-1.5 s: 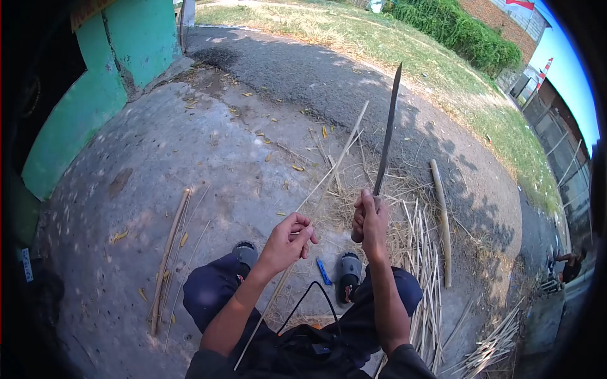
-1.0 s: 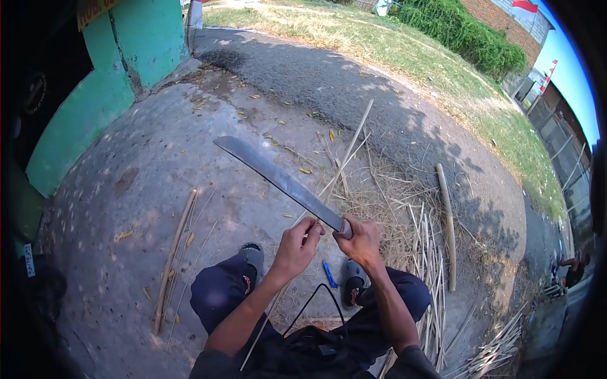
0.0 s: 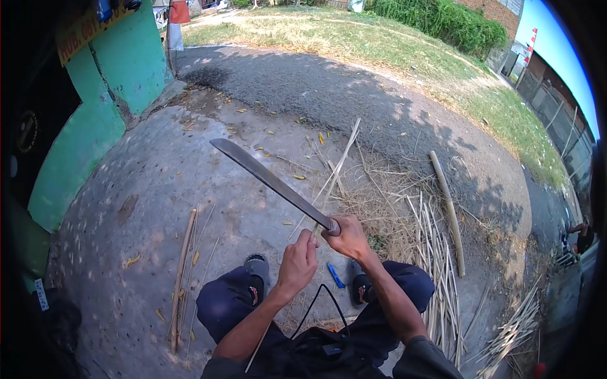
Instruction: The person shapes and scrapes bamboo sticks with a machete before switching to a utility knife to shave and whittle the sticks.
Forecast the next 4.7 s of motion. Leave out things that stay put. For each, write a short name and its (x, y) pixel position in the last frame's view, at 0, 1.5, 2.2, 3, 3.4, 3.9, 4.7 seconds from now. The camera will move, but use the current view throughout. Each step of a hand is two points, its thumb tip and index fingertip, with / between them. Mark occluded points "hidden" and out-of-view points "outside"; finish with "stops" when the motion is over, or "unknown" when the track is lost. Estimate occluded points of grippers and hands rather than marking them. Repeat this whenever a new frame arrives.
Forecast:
machete with wooden handle: (283, 189) (296, 163) (268, 202) (272, 196) (268, 195) (273, 195) (295, 173)
thin bamboo strip: (312, 237) (309, 242) (303, 233) (307, 231) (301, 231) (306, 233) (306, 239)
right hand: (327, 226)/(328, 223) (329, 211)/(331, 211) (320, 232)/(322, 229) (322, 230)/(321, 225) (320, 227)/(319, 223) (324, 228)/(323, 225) (330, 222)/(332, 220)

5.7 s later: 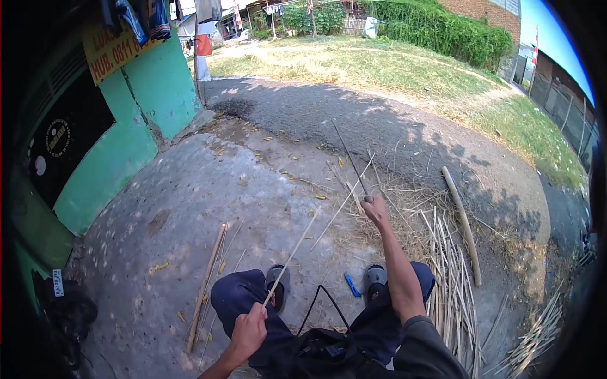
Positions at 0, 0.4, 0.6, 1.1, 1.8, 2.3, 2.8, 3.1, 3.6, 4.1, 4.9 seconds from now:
machete with wooden handle: (354, 166) (352, 159) (358, 145) (365, 161) (291, 208) (298, 197) (295, 205) (294, 206) (313, 177) (306, 197) (374, 167)
thin bamboo strip: (263, 306) (263, 245) (301, 223) (326, 238) (322, 231) (316, 234) (319, 235) (317, 234) (321, 236) (318, 238) (309, 236)
left hand: (264, 309)/(262, 312) (262, 241)/(269, 253) (305, 210)/(314, 219) (329, 228)/(335, 237) (322, 233)/(323, 235) (318, 239)/(315, 241) (322, 237)/(317, 240) (320, 235)/(316, 239) (322, 239)/(317, 243) (321, 244)/(316, 247) (312, 231)/(320, 235)
right hand: (361, 202)/(364, 206) (344, 195)/(341, 199) (343, 190)/(340, 186) (341, 206)/(339, 209) (331, 234)/(334, 230) (333, 230)/(334, 225) (337, 227)/(341, 227) (335, 230)/(339, 229) (344, 217)/(349, 218) (346, 222)/(350, 223) (365, 197)/(367, 202)

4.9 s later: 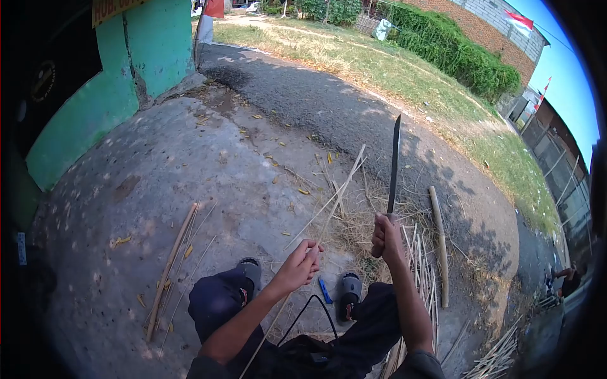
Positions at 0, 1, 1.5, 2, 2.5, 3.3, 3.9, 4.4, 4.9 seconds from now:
machete with wooden handle: (393, 186) (293, 211) (303, 191) (301, 199) (293, 201) (298, 197) (302, 202) (311, 195) (312, 198)
left hand: (316, 249)/(324, 254) (319, 248)/(316, 251) (316, 252)/(311, 255) (319, 255)/(312, 259) (317, 247)/(316, 254) (316, 251)/(314, 260) stops
right hand: (376, 216)/(376, 222) (333, 248)/(333, 243) (333, 241)/(337, 239) (334, 240)/(338, 240) (330, 243)/(333, 241) (334, 241)/(337, 241) (334, 243)/(340, 243) stops

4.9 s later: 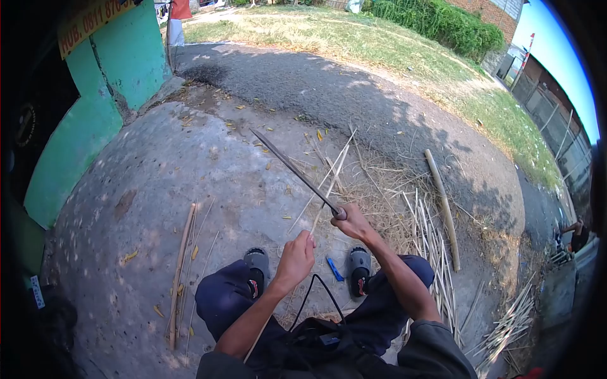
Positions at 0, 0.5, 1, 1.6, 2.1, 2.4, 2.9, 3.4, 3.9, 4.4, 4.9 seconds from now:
machete with wooden handle: (302, 176) (387, 171) (359, 193) (314, 207) (295, 215) (290, 216) (312, 208) (374, 167) (374, 168) (297, 191) (284, 202)
thin bamboo strip: (308, 242) (296, 247) (295, 227) (283, 220) (276, 224) (276, 217) (272, 215) (314, 231) (329, 236) (309, 230) (311, 231)
left hand: (311, 237)/(310, 243) (299, 243)/(300, 250) (302, 224)/(301, 235) (302, 211)/(289, 222) (294, 217)/(280, 221) (287, 214)/(282, 218) (284, 216)/(278, 217) (314, 222)/(319, 243) (328, 235)/(330, 248) (310, 226)/(312, 235) (310, 227)/(314, 238)
right hand: (334, 221)/(341, 220) (384, 194)/(385, 198) (354, 203)/(360, 207) (320, 247)/(330, 249) (311, 258)/(322, 254) (310, 260)/(316, 250) (317, 250)/(329, 250) (348, 198)/(356, 201) (345, 203)/(357, 199) (325, 241)/(335, 231) (321, 246)/(327, 232)

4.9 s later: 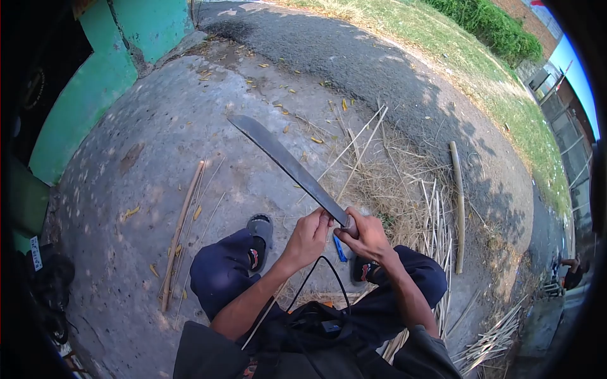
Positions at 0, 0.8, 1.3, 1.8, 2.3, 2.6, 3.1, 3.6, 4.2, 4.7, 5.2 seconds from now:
machete with wooden handle: (301, 176) (298, 177) (296, 159) (298, 159) (326, 136) (337, 129) (343, 149) (327, 162) (415, 134) (411, 146) (312, 167)
thin bamboo strip: (327, 216) (330, 221) (322, 218) (317, 218) (319, 230) (307, 243) (181, 289) (230, 259) (340, 239) (337, 244) (322, 236)
left hand: (328, 211)/(329, 223) (332, 216)/(331, 225) (327, 210)/(328, 224) (323, 212)/(323, 226) (323, 222)/(321, 236) (313, 235)/(311, 252) (181, 284)/(187, 300) (234, 258)/(240, 265) (347, 231)/(354, 246) (339, 249)/(338, 253) (326, 237)/(323, 242)
right hand: (336, 233)/(344, 218) (343, 225)/(345, 220) (342, 211)/(343, 206) (340, 213)/(343, 213) (352, 194)/(357, 195) (360, 180)/(363, 181) (343, 179)/(350, 187) (324, 193)/(332, 203) (369, 195)/(386, 194) (378, 199)/(389, 202) (336, 233)/(343, 228)

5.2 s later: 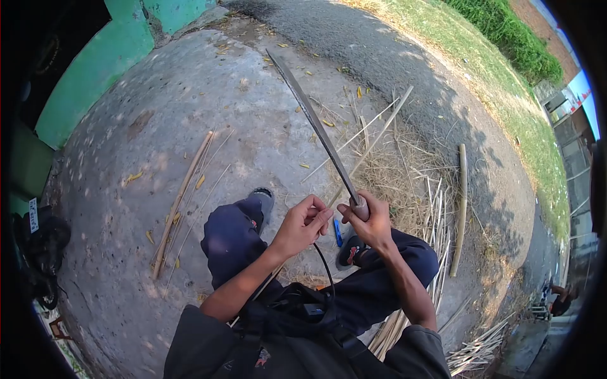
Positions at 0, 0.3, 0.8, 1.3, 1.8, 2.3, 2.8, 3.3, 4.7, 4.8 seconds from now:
machete with wooden handle: (323, 138) (301, 152) (293, 161) (289, 176) (307, 158) (299, 172) (367, 128) (280, 175) (292, 158) (343, 124)
thin bamboo strip: (325, 209) (316, 206) (312, 211) (316, 217) (312, 219) (308, 221) (307, 226) (310, 212) (302, 215) (300, 223)
left hand: (329, 210)/(326, 216) (320, 206)/(323, 218) (317, 212)/(314, 220) (321, 217)/(315, 229) (316, 219)/(311, 234) (314, 220)/(309, 234) (313, 226)/(309, 241) (314, 213)/(315, 224) (306, 214)/(303, 224) (301, 224)/(299, 234)
right hand: (339, 208)/(347, 205) (333, 207)/(343, 201) (337, 208)/(340, 199) (341, 212)/(341, 203) (343, 207)/(344, 204) (344, 210)/(344, 208) (376, 179)/(378, 182) (330, 219)/(329, 207) (335, 197)/(336, 192) (362, 173)/(364, 171)

